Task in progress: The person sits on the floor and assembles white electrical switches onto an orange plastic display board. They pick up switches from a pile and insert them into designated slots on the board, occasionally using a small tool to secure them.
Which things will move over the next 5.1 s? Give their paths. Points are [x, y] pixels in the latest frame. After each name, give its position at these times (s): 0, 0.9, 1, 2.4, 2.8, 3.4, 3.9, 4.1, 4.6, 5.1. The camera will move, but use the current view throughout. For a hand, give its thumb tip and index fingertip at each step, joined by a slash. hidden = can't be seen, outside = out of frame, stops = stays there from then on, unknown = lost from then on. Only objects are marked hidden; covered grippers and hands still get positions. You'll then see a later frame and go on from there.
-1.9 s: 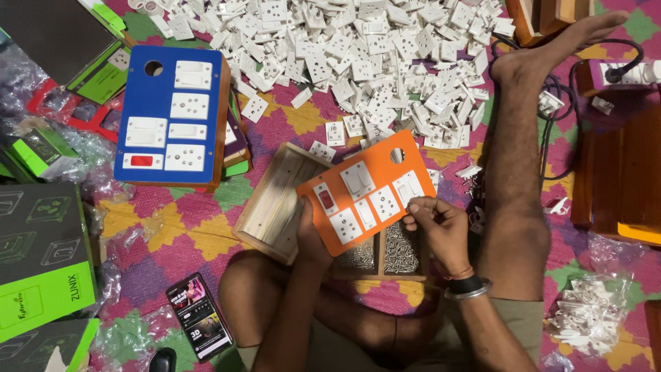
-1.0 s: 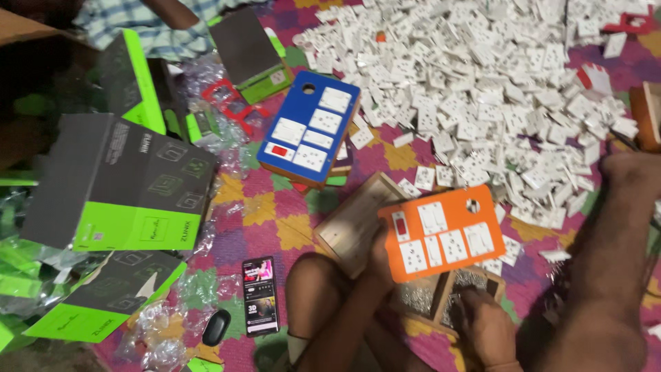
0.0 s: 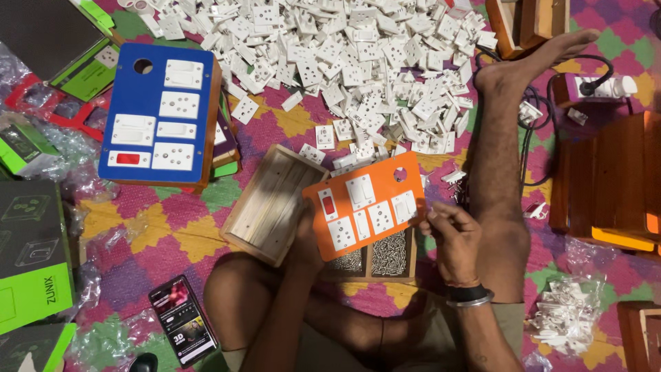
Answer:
orange switch board: [366, 205] [373, 212] [379, 212] [392, 205] [369, 194] [341, 190] [360, 206] [370, 215] [384, 218] [378, 214]
left hand: [307, 203]/[331, 195] [315, 204]/[330, 198] [321, 201]/[327, 195] [330, 194]/[354, 185] [306, 191]/[330, 177] [276, 198]/[298, 181] [299, 204]/[326, 195] [308, 208]/[334, 204] [314, 209]/[330, 203] [315, 201]/[327, 193]
right hand: [433, 212]/[432, 204] [423, 209]/[424, 205] [425, 208]/[429, 205] [428, 194]/[430, 189] [424, 200]/[425, 213] [387, 252]/[390, 249] [407, 220]/[411, 213] [409, 220]/[413, 215] [415, 225]/[428, 201] [406, 212]/[414, 200]

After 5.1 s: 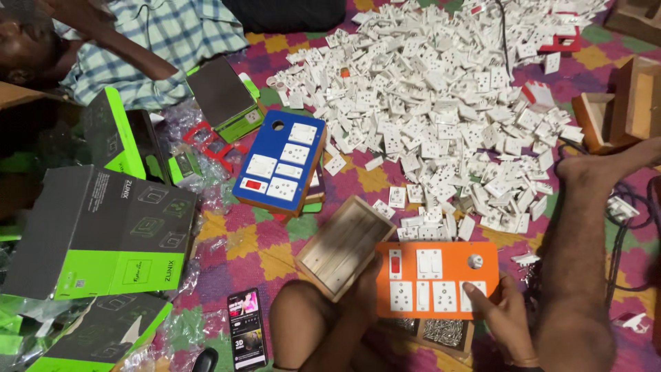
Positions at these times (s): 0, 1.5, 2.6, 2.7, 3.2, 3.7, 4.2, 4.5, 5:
orange switch board: [437, 280] [410, 273] [402, 342] [386, 332] [335, 304] [323, 298] [359, 308] [383, 319] [386, 323]
left hand: [377, 253]/[389, 248] [355, 266]/[364, 255] [363, 318]/[386, 296] [345, 310]/[371, 290] [304, 297]/[333, 280] [293, 291]/[321, 277] [321, 293]/[346, 288] [344, 305]/[369, 301] [353, 310]/[377, 307]
right hand: [468, 285]/[479, 276] [477, 281]/[472, 262] [390, 254]/[382, 248] [399, 256]/[394, 241] [396, 325]/[394, 315] [376, 332]/[380, 327] [413, 308]/[409, 300] [413, 281]/[410, 279] [410, 280]/[407, 281]

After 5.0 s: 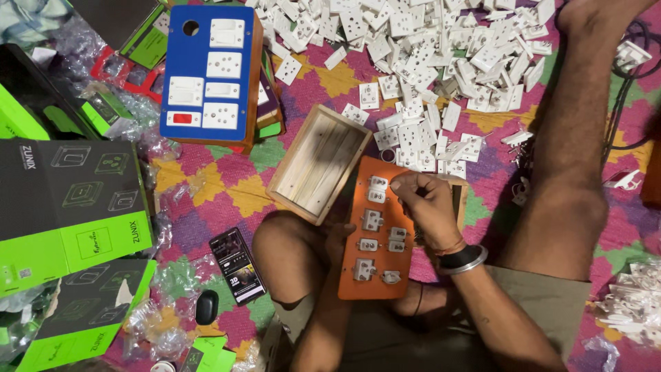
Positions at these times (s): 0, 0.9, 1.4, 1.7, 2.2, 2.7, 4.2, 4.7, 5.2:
orange switch board: [378, 229] [378, 230] [334, 221] [317, 218] [342, 221] [374, 227] [372, 225] [326, 216] [326, 216]
left hand: [343, 225]/[367, 217] [343, 222]/[365, 213] [303, 224]/[324, 209] [279, 222]/[300, 201] [301, 217]/[325, 201] [341, 223]/[362, 208] [335, 218]/[356, 204] [304, 222]/[325, 203] [291, 219]/[312, 199]
right hand: [395, 186]/[393, 187] [403, 197]/[392, 188] [408, 196]/[404, 195] [375, 231]/[375, 225] [389, 214]/[386, 207] [384, 193]/[382, 193] [392, 203]/[380, 198] [406, 193]/[400, 187] [370, 230]/[362, 222]

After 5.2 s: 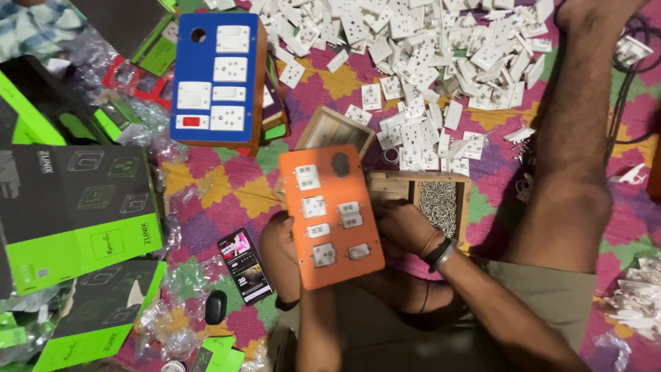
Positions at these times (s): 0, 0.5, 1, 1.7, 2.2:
orange switch board: [332, 216] [354, 214] [351, 217] [404, 241] [402, 241]
left hand: [297, 219]/[317, 200] [315, 204]/[341, 194] [310, 207]/[335, 192] [378, 228]/[404, 212] [380, 226]/[405, 208]
right hand: [375, 230]/[367, 222] [375, 222]/[376, 215] [387, 227]/[377, 219] [410, 187]/[410, 187] [405, 185]/[408, 181]

